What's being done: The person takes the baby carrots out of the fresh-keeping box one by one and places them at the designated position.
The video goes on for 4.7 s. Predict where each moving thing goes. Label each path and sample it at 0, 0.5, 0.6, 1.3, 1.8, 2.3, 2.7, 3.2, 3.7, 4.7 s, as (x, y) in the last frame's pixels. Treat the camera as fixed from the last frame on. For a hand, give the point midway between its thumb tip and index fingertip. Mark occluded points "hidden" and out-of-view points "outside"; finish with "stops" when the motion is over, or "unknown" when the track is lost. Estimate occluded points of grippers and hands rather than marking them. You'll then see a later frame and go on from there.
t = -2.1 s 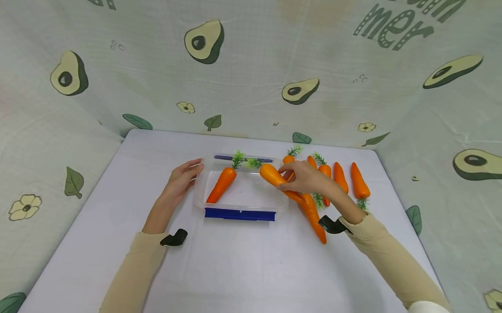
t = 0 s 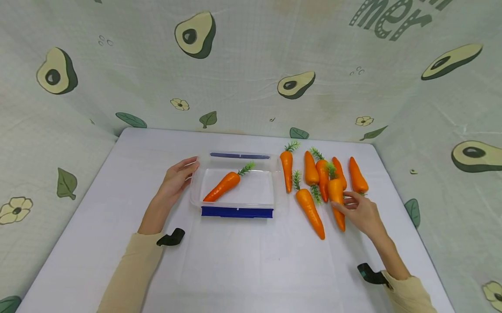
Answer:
right hand: (341, 201) (339, 206) (339, 205) (339, 190) (322, 174) (299, 161) (277, 160) (251, 163) (233, 173) (230, 187)

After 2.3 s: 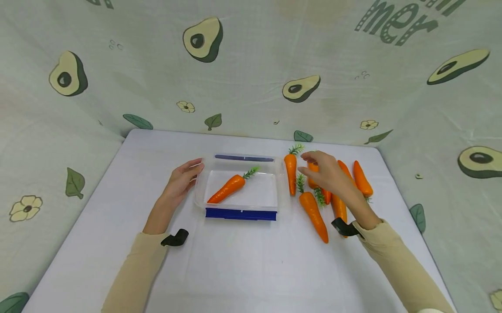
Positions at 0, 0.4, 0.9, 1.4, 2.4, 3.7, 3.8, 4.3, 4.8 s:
deep orange toy carrot with green leaves: (227, 189) (227, 189) (227, 189) (227, 189) (225, 192) (242, 179) (243, 176) (261, 166) (287, 165)
right hand: (303, 164) (282, 163) (255, 165) (238, 175) (234, 189) (254, 182) (256, 180) (275, 172) (301, 174)

